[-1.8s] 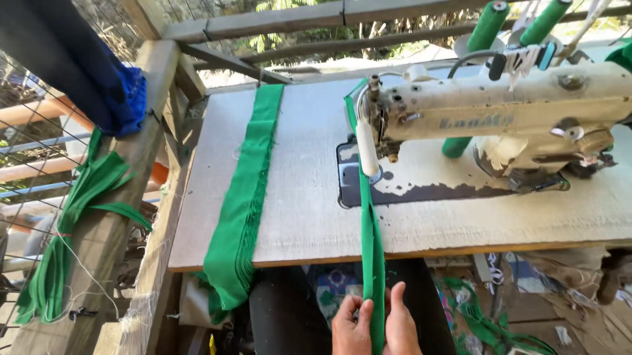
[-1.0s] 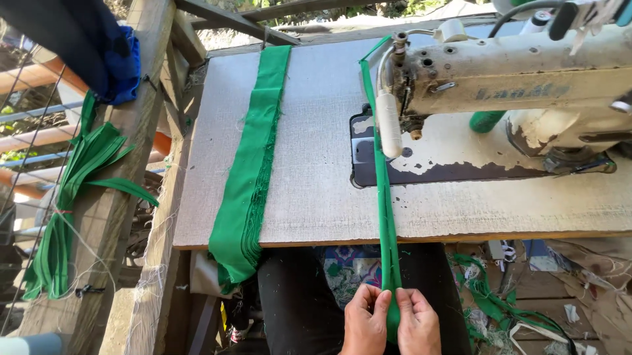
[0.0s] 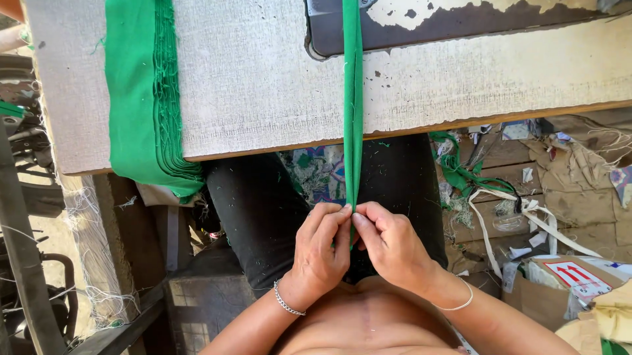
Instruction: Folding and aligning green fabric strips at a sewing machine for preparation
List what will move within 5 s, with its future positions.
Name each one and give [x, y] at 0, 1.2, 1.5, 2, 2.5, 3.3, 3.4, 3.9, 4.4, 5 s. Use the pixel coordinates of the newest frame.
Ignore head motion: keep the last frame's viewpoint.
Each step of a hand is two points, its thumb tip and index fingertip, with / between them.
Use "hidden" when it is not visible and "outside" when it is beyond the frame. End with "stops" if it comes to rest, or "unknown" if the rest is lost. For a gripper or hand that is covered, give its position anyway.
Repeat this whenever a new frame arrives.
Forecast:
folded green fabric strip: [353, 108] [354, 63] [358, 109] [365, 74] [360, 109] [357, 106] [355, 104] [366, 105] [372, 117] [373, 114]
left hand: [344, 219]/[349, 210] [355, 165]/[351, 163] [362, 101]/[363, 95] [362, 144]/[371, 108] [361, 173]/[362, 174] [359, 173]/[364, 179] [361, 177]/[359, 181] [374, 128]/[368, 78] [383, 128]/[372, 82] [360, 121]/[367, 109]
right hand: [355, 220]/[349, 222] [364, 231]/[361, 225] [363, 228]/[362, 224] [370, 229]/[362, 222] [371, 231]/[365, 226] [365, 227]/[362, 225] [366, 228]/[362, 225] [374, 230]/[362, 223] [378, 233]/[377, 233] [376, 230]/[379, 231]

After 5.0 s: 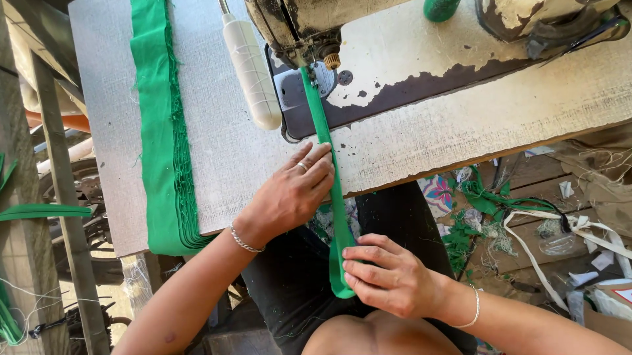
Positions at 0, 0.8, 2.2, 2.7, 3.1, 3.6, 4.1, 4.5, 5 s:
folded green fabric strip: [334, 179] [332, 179] [330, 177] [333, 179] [325, 173] [305, 127] [296, 126] [323, 165] [320, 150]
left hand: [328, 184]/[333, 174] [330, 174]/[331, 131] [313, 126]/[325, 111] [348, 202]/[335, 140] [336, 191]/[327, 144] [325, 180]/[326, 139] [319, 176]/[324, 160] [323, 172]/[323, 140] [316, 147]/[315, 130]
right hand: [346, 281]/[350, 281] [354, 282]/[352, 277] [355, 288]/[356, 284] [353, 285]/[353, 281] [343, 270]/[341, 264] [329, 225]/[323, 218] [327, 220]/[315, 214] [343, 230]/[332, 224] [332, 206]/[329, 202]

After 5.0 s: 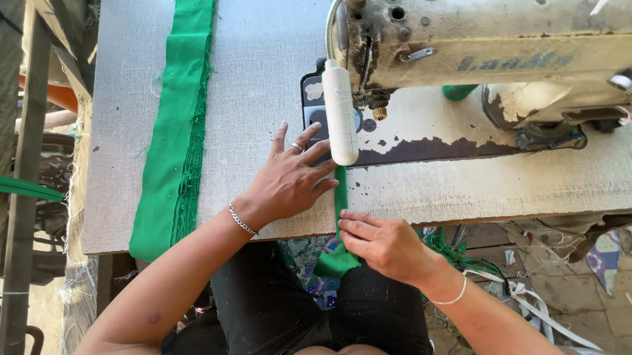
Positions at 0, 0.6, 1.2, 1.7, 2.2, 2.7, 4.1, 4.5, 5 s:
folded green fabric strip: [341, 187] [345, 186] [333, 168] [338, 188] [341, 186] [340, 193] [336, 221] [335, 209] [340, 187]
left hand: [338, 183]/[336, 167] [336, 152]/[334, 141] [339, 268]/[312, 226] [335, 300]/[322, 296] [331, 279]/[332, 293] [336, 282]/[344, 279] [334, 310]/[334, 302] [328, 314]/[328, 315] [346, 287]/[345, 280]
right hand: [344, 242]/[340, 238] [342, 170]/[345, 167] [358, 259]/[353, 247] [353, 273]/[347, 285] [351, 281]/[344, 281] [350, 293]/[351, 277] [337, 308]/[332, 311] [334, 317]/[327, 301] [349, 333]/[348, 324]

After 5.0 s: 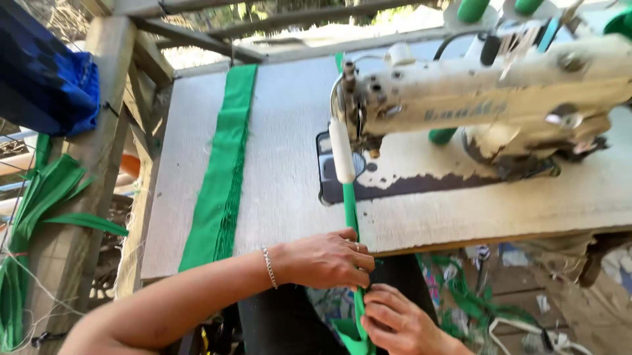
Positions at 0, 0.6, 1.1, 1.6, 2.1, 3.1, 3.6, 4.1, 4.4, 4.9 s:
folded green fabric strip: [351, 207] [356, 231] [357, 227] [357, 234] [361, 241] [353, 249] [359, 240] [356, 251] [353, 245] [351, 235]
left hand: [361, 290]/[359, 284] [357, 199]/[358, 199] [357, 264]/[362, 240] [359, 286]/[367, 279] [363, 219]/[356, 184] [345, 232]/[361, 212] [354, 224]/[359, 201] [355, 247]/[358, 222] [355, 235]/[355, 212] [357, 221]/[357, 199]
right hand: [365, 329]/[364, 324] [369, 331]/[360, 322] [367, 325]/[363, 323] [370, 321]/[364, 320] [370, 326]/[366, 323] [366, 328]/[356, 325] [365, 335]/[369, 335] [362, 326]/[362, 329] [358, 306]/[356, 308] [354, 252]/[349, 254]

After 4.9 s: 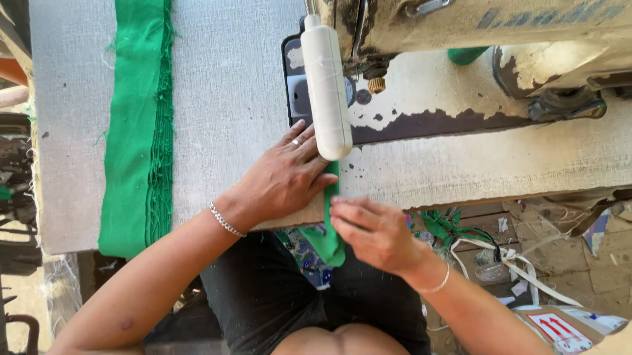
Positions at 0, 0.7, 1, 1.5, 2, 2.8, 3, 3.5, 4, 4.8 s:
folded green fabric strip: [331, 202] [335, 199] [332, 190] [336, 178] [329, 183] [334, 224] [333, 221] [331, 218] [336, 254] [338, 297]
left hand: [339, 181]/[339, 149] [333, 191]/[338, 167] [331, 170]/[319, 164] [325, 156]/[317, 157] [331, 271]/[309, 249] [331, 306]/[326, 308] [322, 286]/[328, 302] [320, 293]/[334, 301] [330, 324]/[337, 330] outside
right hand: [335, 229]/[327, 229] [343, 229]/[334, 233] [339, 204]/[330, 208] [342, 146]/[338, 153] [338, 276]/[335, 275] [343, 295]/[340, 303] [340, 306]/[336, 298] [343, 319]/[344, 308] [350, 338]/[344, 346] outside

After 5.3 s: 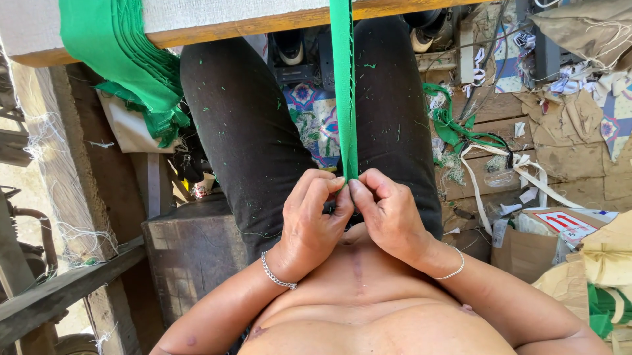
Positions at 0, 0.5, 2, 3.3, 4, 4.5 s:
folded green fabric strip: [345, 91] [346, 93] outside outside [366, 2] outside
left hand: [344, 183]/[342, 184] [347, 189]/[350, 184] [367, 91]/[367, 83] outside outside [373, 107]/[387, 91]
right hand: [358, 182]/[355, 199] [354, 186]/[354, 206] [375, 174]/[373, 172] [378, 173]/[380, 170] [382, 173]/[383, 171] [367, 168]/[367, 174]

